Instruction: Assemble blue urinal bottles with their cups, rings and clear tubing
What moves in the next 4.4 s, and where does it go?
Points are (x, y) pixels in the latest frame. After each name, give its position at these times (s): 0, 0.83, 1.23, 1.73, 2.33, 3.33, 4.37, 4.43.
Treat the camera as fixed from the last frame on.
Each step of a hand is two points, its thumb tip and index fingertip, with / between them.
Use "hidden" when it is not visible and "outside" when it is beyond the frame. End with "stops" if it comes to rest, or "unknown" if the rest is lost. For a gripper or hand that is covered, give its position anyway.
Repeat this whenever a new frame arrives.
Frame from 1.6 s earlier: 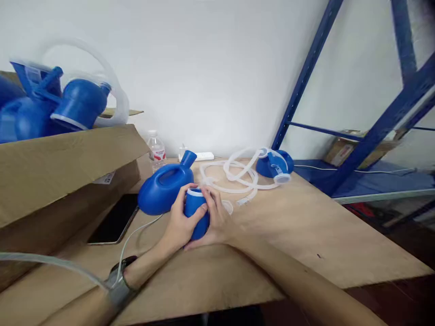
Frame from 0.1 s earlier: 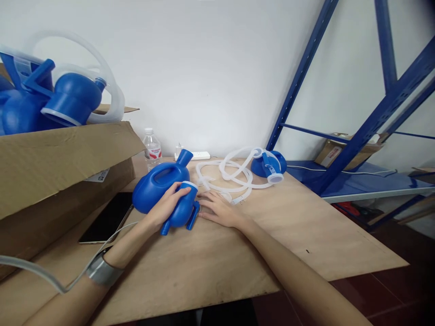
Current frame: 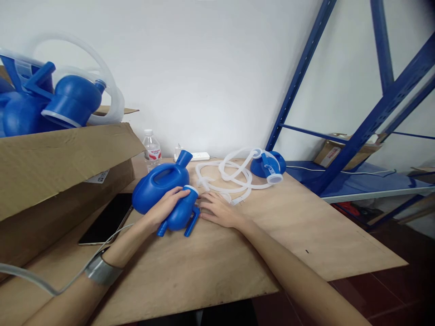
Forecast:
small blue cup with handle: (181, 210) (187, 222) stops
large blue urinal bottle: (157, 187) (165, 187) (179, 197) (174, 196) (176, 195) (172, 189) (175, 189) (176, 190)
white plastic ring: hidden (221, 176) (220, 164) (207, 160) (210, 163) hidden (212, 171) (212, 171)
translucent lid with strap: hidden hidden (214, 195) (214, 195) (214, 195) (214, 199) (214, 167) (221, 171)
left hand: (190, 188)/(191, 191) (192, 171)/(182, 156) (203, 184)/(204, 154) (204, 186)/(206, 155) (204, 185)/(207, 157) (202, 188)/(211, 159) (206, 181)/(199, 144) (205, 182)/(201, 145)
right hand: (199, 215)/(196, 210) (221, 177)/(220, 179) (220, 164)/(218, 160) (209, 160)/(205, 155) (204, 166)/(205, 159) (223, 205)/(220, 199) (226, 160)/(220, 165) (229, 164)/(223, 170)

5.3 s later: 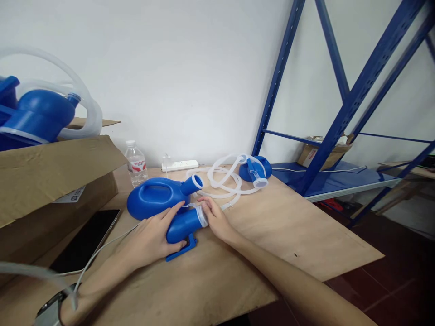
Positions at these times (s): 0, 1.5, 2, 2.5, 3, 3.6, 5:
translucent lid with strap: (203, 214) (196, 198) (194, 204) (191, 203) (193, 206) (196, 209) (197, 212)
left hand: (184, 237)/(185, 201) (177, 210)/(176, 214) (173, 209)/(179, 216) (172, 213)/(177, 219) (176, 213)/(180, 218) (179, 217)/(182, 223) (175, 213)/(181, 220)
right hand: (202, 201)/(197, 204) (199, 200)/(193, 191) (191, 208)/(185, 194) (192, 207)/(188, 192) (190, 206)/(178, 201) (190, 207)/(191, 209) (185, 216)/(184, 213)

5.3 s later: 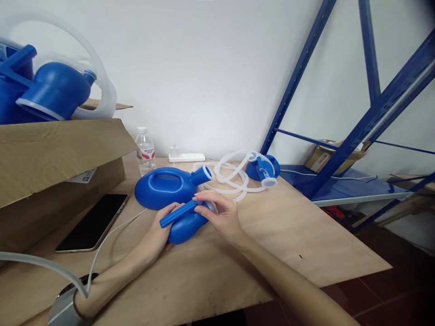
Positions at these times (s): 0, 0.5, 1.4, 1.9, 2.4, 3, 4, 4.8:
small blue cup with handle: (187, 221) (187, 222) (185, 219) (184, 217) (183, 216) (183, 214) (181, 213) (179, 211)
translucent lid with strap: (210, 206) (207, 202) (193, 192) (192, 191) (190, 189) (189, 188) (188, 188) (185, 187)
left hand: (185, 204)/(187, 215) (185, 204)/(186, 214) (185, 224)/(186, 193) (186, 223)/(190, 205) (187, 225)/(190, 205) (188, 227)/(190, 206) (187, 222)/(187, 203) (184, 221)/(187, 205)
right hand: (194, 208)/(196, 194) (195, 208)/(194, 205) (192, 210)/(191, 210) (191, 216)/(194, 213) (191, 217)/(189, 211) (190, 220)/(191, 216) (192, 216)/(185, 217) (189, 219)/(187, 213)

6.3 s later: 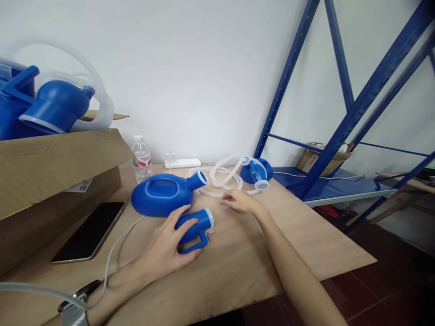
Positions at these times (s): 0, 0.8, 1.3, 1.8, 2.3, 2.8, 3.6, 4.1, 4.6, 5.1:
large blue urinal bottle: (163, 195) (173, 196) (168, 197) (163, 195) stops
translucent lid with strap: (209, 219) (219, 220) stops
left hand: (196, 244)/(199, 218) (190, 200)/(194, 192) (193, 187)/(190, 177) (187, 182)/(185, 175) (187, 179)/(181, 177) stops
right hand: (222, 202)/(223, 203) (218, 196)/(213, 191) (213, 188)/(210, 185) (189, 179)/(186, 170) (213, 168)/(219, 172) (207, 168)/(206, 166) (203, 175)/(199, 166) (207, 181)/(201, 167) (187, 174)/(203, 174) (185, 162)/(189, 169)

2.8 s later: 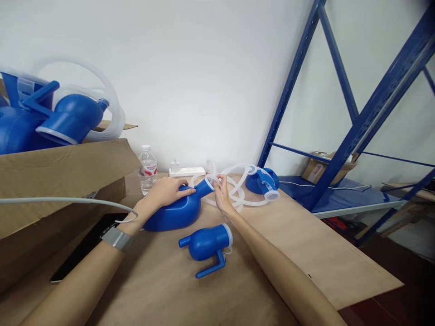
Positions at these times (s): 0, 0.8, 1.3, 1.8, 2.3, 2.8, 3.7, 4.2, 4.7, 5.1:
right hand: (214, 178)/(213, 177) (211, 187)/(207, 177) (215, 193)/(208, 178) (194, 185)/(210, 185) (193, 173)/(196, 179) (201, 195)/(196, 178) (211, 162)/(205, 168) (223, 155)/(215, 158) (212, 157)/(207, 162) (204, 163)/(200, 168)

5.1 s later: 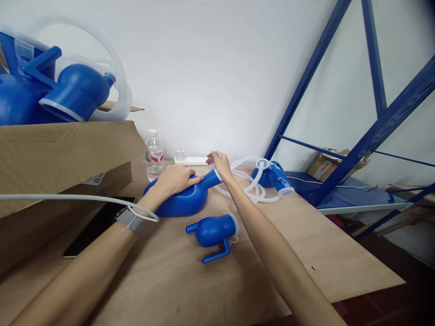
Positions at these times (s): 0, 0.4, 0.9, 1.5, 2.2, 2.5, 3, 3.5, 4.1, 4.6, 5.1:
right hand: (212, 152)/(208, 157) (208, 151)/(205, 154) (223, 147)/(219, 140) (199, 166)/(201, 161) (197, 161)/(197, 159) (210, 174)/(204, 150) (213, 150)/(203, 165) (200, 156)/(197, 172) (205, 172)/(201, 174) stops

